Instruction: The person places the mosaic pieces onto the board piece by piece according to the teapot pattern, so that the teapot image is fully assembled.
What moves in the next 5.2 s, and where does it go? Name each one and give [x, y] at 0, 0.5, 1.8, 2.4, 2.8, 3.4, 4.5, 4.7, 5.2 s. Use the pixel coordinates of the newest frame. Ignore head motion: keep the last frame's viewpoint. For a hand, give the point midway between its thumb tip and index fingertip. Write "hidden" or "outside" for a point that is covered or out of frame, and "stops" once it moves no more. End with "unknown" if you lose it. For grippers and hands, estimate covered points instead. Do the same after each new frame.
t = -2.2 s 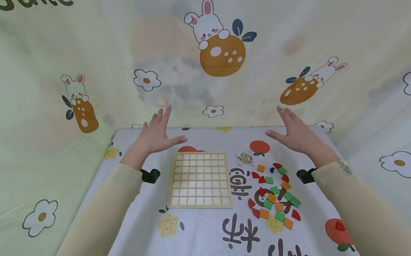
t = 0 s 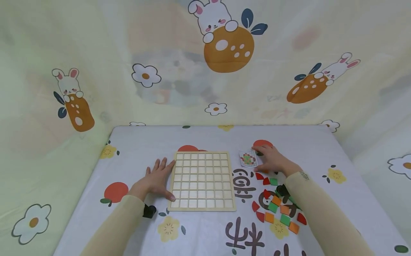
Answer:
teapot pattern card: [248, 159] [245, 163] [242, 170] stops
blue semicircle piece: [277, 171] [277, 171] [277, 171] [277, 171] [277, 171] [277, 171] [278, 173] [278, 172] [264, 161]
right hand: [257, 157] [255, 161] [251, 169] [251, 168] [256, 166] [282, 161] [282, 173] [282, 172] [268, 162]

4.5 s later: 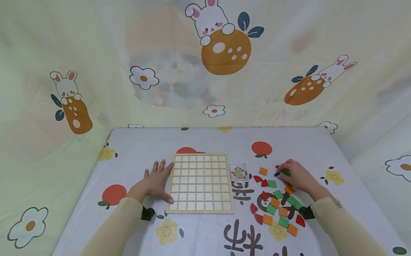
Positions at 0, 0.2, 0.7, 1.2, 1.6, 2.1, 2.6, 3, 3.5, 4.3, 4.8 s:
blue semicircle piece: [277, 174] [277, 174] [262, 163] [237, 157] [220, 156] [207, 157] [201, 158] stops
right hand: [280, 174] [280, 174] [267, 164] [244, 158] [227, 157] [214, 156] [208, 158] stops

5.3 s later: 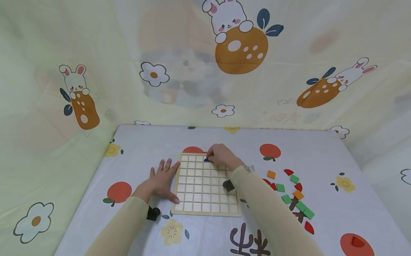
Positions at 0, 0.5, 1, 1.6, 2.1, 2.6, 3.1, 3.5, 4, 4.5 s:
red quarter-circle piece: [288, 172] [288, 172] [288, 172] [288, 172] [289, 172] [287, 172] [287, 171] [285, 168] [256, 159] [224, 161]
right hand: [215, 157] [227, 152] [261, 156] [293, 168] [294, 173] [291, 170] [289, 171] [288, 168] [260, 160] [229, 161]

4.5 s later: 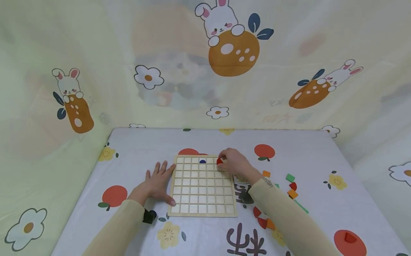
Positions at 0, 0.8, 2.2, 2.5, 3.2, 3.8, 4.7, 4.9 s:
red quarter-circle piece: [220, 161] [197, 167] stops
right hand: [225, 162] [204, 166] [201, 165] [202, 165] [208, 159] [255, 153] [272, 174] [272, 175]

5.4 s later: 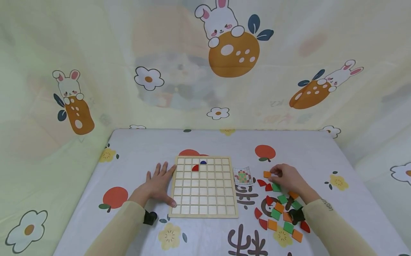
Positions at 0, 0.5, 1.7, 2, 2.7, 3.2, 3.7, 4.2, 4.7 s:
orange square piece: [266, 174] [266, 166] [212, 166] [206, 168] stops
right hand: [274, 175] [272, 166] [221, 165] [216, 167] [212, 168] [212, 167] [212, 167] [232, 155] [277, 164]

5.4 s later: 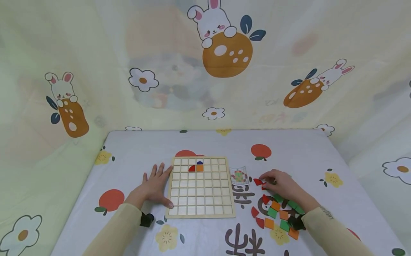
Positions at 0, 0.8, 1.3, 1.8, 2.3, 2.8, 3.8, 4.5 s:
red quarter-circle piece: [258, 182] [257, 179] [258, 180] [261, 171] [244, 163] [223, 164] [208, 167] [207, 168]
right hand: [265, 181] [259, 178] [261, 179] [264, 172] [249, 164] [229, 164] [214, 166] [214, 166]

